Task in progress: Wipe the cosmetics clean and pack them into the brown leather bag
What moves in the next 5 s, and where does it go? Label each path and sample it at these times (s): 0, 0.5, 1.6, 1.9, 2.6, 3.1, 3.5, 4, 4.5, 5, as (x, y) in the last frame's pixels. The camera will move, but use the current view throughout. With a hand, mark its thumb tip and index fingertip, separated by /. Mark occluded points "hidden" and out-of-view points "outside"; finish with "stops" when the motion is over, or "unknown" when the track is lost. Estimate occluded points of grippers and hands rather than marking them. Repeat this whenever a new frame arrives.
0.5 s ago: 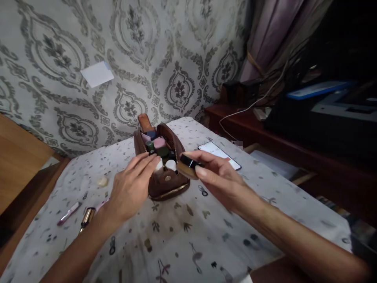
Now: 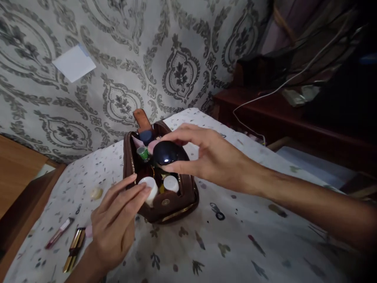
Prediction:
white wipe: hidden hidden hidden (118, 210) (125, 208) (126, 213) (127, 212) (88, 239) (49, 253) (64, 253)
round black compact: (168, 155) (145, 165) hidden hidden hidden hidden hidden hidden hidden hidden
left hand: (132, 205)/(154, 188) (132, 205)/(151, 188) (127, 212)/(144, 192) (114, 200)/(120, 182) (123, 191)/(131, 174) (126, 196)/(133, 174) (127, 198)/(134, 174) (85, 215)/(93, 202) (32, 245)/(43, 236) (88, 195)/(93, 189)
right hand: (160, 165)/(157, 151) (151, 169)/(149, 167) (156, 161)/(146, 162) (159, 159)/(153, 167) (158, 167)/(146, 169) (153, 168)/(145, 167) (155, 172)/(147, 173) (147, 194)/(144, 182) outside/(117, 279) (101, 265)/(108, 256)

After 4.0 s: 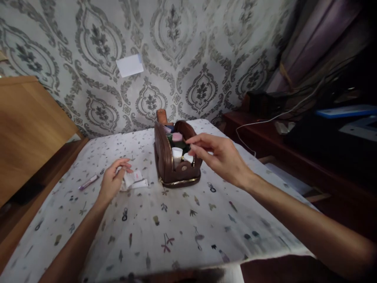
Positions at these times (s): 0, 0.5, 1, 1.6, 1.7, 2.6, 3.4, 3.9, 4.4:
white wipe: (125, 182) (90, 189) (104, 188) (125, 188) (132, 187) (135, 200) (163, 195) (157, 197) (152, 199)
small round yellow jar: (119, 162) (119, 162) hidden hidden hidden (141, 188) (167, 191) (165, 196) (163, 201)
left hand: (127, 165)/(129, 161) (82, 178)/(87, 177) (118, 159)/(121, 157) (128, 174)/(131, 170) (134, 183)/(137, 180) (139, 186)/(143, 183) (169, 185)/(180, 178) (170, 207)/(178, 196) (154, 181)/(160, 180)
right hand: (191, 146)/(184, 144) (149, 204)/(145, 205) (134, 197)/(135, 197) (137, 190)/(135, 182) (138, 189)/(134, 183) (134, 197)/(139, 183) (162, 194)/(165, 185) (165, 202)/(163, 196) (153, 213)/(153, 196)

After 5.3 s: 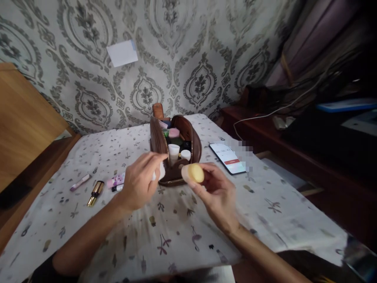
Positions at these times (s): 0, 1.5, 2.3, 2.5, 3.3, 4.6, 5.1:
white wipe: (160, 171) (167, 165) (166, 166) (164, 167) (124, 201) (97, 201) (113, 195)
small round yellow jar: (194, 174) (177, 148) hidden hidden hidden hidden hidden
gold and black bottle: (96, 193) (96, 193) (96, 193) (96, 193) (96, 193) hidden (124, 188)
left hand: (157, 167)/(169, 158) (160, 163)/(176, 152) (159, 165)/(175, 151) (158, 165)/(174, 151) (126, 184)/(132, 178) (103, 190)/(102, 184) (115, 174)/(111, 185)
right hand: (187, 178)/(193, 168) (181, 149)/(176, 147) (183, 148)/(180, 153) (186, 143)/(183, 151) (182, 195)/(171, 201) (115, 219)/(117, 203) (123, 201)/(128, 193)

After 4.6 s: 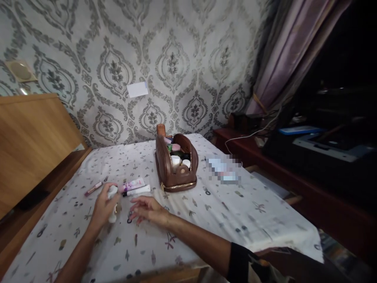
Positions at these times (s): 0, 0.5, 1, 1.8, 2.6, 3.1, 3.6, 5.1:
white wipe: (112, 201) (129, 195) (131, 204) (134, 210) (142, 193) (128, 204) (131, 204) (182, 158)
gold and black bottle: hidden (135, 192) (142, 196) (142, 198) (146, 208) (135, 206) (140, 203) (181, 140)
left hand: (119, 192)/(117, 187) (131, 177)/(127, 187) (143, 187)/(139, 195) (139, 183)/(141, 192) (146, 193)/(147, 187) (126, 178)/(131, 187) (130, 181)/(132, 191) (187, 157)/(182, 158)
right hand: (133, 211)/(129, 203) (139, 197)/(140, 195) (139, 197)/(142, 196) (139, 195)/(145, 195) (140, 194)/(144, 195) (132, 208)/(135, 204) (132, 209)/(134, 206) (180, 142)/(183, 139)

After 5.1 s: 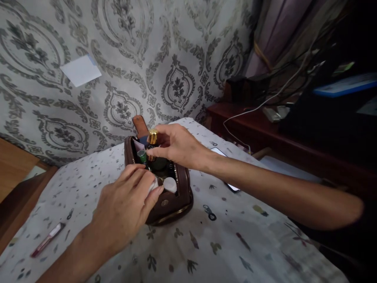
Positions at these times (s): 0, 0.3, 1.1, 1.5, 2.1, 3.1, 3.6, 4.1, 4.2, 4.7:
white wipe: (153, 186) (141, 202) (139, 203) (140, 201) (140, 201) (76, 227) (58, 235) outside outside (80, 271)
gold and black bottle: (152, 145) (153, 153) (152, 160) (150, 159) (150, 161) (147, 161) stops
pink lip gloss tube: (48, 240) (48, 240) (48, 240) (48, 240) (48, 240) (48, 240) (56, 248) (70, 264) (80, 259) (92, 249)
left hand: (159, 185)/(155, 182) (148, 191)/(154, 185) (144, 192)/(153, 183) stops
right hand: (147, 152)/(151, 146) (151, 160)/(156, 155) (151, 161)/(152, 166) (153, 160)/(154, 163) (149, 159)/(152, 161) outside/(110, 275) outside outside/(79, 277) outside/(82, 281) (85, 274)/(96, 252)

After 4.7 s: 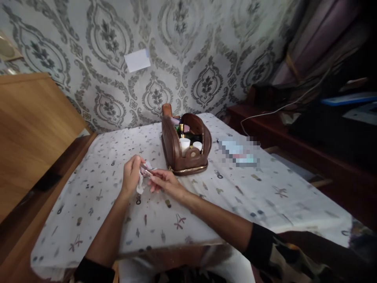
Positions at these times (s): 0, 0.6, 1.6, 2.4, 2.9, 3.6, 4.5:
white wipe: (140, 180) (138, 181) (149, 184) (151, 168) (142, 175) (144, 180) hidden
pink lip gloss tube: (148, 171) (149, 168) (151, 179) (151, 174) stops
left hand: (138, 156)/(144, 165) (145, 160)/(146, 164) (147, 162)/(149, 169) (152, 166)/(155, 161) (135, 157)/(144, 159) (138, 157)/(146, 162) unknown
right hand: (149, 176)/(146, 176) (151, 172)/(150, 172) (147, 183)/(150, 186) (150, 179)/(150, 182) (150, 178)/(150, 177) (151, 177)/(149, 175) (152, 176)/(151, 179)

